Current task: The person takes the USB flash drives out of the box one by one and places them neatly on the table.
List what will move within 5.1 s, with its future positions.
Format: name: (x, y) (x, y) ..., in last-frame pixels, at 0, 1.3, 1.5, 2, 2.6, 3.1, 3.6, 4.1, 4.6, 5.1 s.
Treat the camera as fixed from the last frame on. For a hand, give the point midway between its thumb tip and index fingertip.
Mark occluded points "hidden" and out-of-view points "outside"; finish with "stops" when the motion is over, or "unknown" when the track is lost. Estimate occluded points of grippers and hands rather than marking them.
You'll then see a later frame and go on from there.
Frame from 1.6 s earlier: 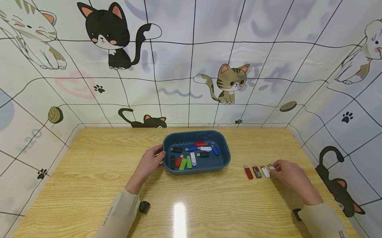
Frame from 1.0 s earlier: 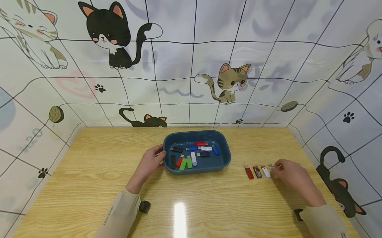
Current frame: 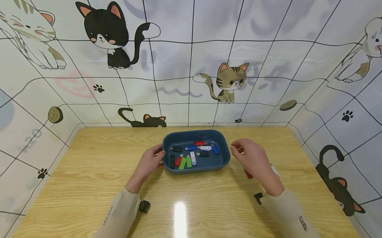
black USB flash drive: (203, 154) (203, 154) (202, 153) (202, 153) (203, 150) (207, 148) (212, 148) (221, 148) (236, 148) (253, 150)
right hand: (235, 148) (205, 152) (204, 154) (203, 155) (205, 152) (207, 150) (213, 150) (223, 151) (238, 151) (254, 153)

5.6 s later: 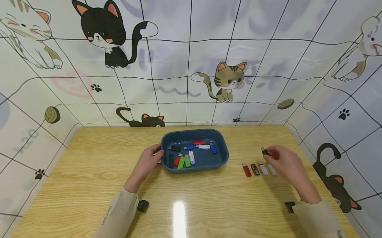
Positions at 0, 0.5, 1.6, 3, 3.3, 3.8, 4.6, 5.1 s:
black USB flash drive: (266, 152) (274, 156) (280, 165) stops
right hand: (268, 155) (277, 158) (285, 168) (280, 158) (268, 153) (249, 147) (217, 146) (203, 150)

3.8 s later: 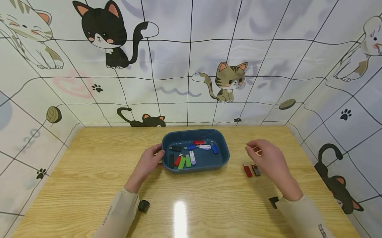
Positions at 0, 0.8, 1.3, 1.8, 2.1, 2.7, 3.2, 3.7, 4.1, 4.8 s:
white and lavender capped USB flash drive: (192, 157) (192, 157) (192, 157) (192, 157) (192, 158) (193, 155) (194, 154) (195, 152) (200, 149) (215, 145)
right hand: (249, 148) (218, 147) (204, 150) (195, 152) (194, 155) (194, 155) (198, 158) (198, 156) (202, 151) (217, 149)

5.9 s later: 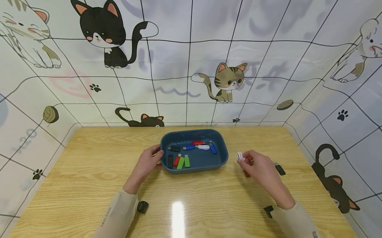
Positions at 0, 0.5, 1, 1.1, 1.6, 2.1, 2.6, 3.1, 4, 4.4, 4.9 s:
white and lavender capped USB flash drive: (241, 157) (240, 163) (239, 166) (239, 166) (239, 169) (238, 169) (238, 172) stops
right hand: (243, 160) (243, 165) (242, 170) (242, 171) (242, 174) (241, 174) (239, 156) (220, 149) (200, 146) (199, 148) (200, 150)

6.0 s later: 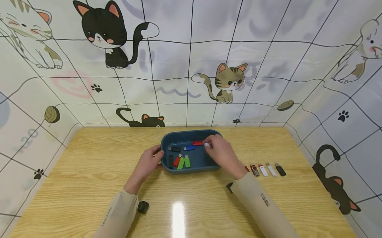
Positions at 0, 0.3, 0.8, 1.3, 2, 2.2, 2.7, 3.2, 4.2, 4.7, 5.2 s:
white USB flash drive: (207, 145) (213, 143) (225, 145) (239, 151) (247, 170) (246, 176) (245, 187) (244, 189) stops
right hand: (208, 145) (214, 143) (226, 146) (242, 152) (249, 171) (249, 177) (247, 187) (246, 191) (238, 165) (220, 152) (210, 145)

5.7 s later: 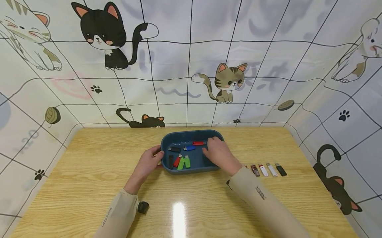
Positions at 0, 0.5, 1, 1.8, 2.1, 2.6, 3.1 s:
blue USB flash drive: hidden hidden hidden (208, 148) (210, 148) (218, 152) (232, 158)
right hand: (209, 147) (211, 151) (211, 150) (212, 152) (211, 150) (219, 154) (233, 159)

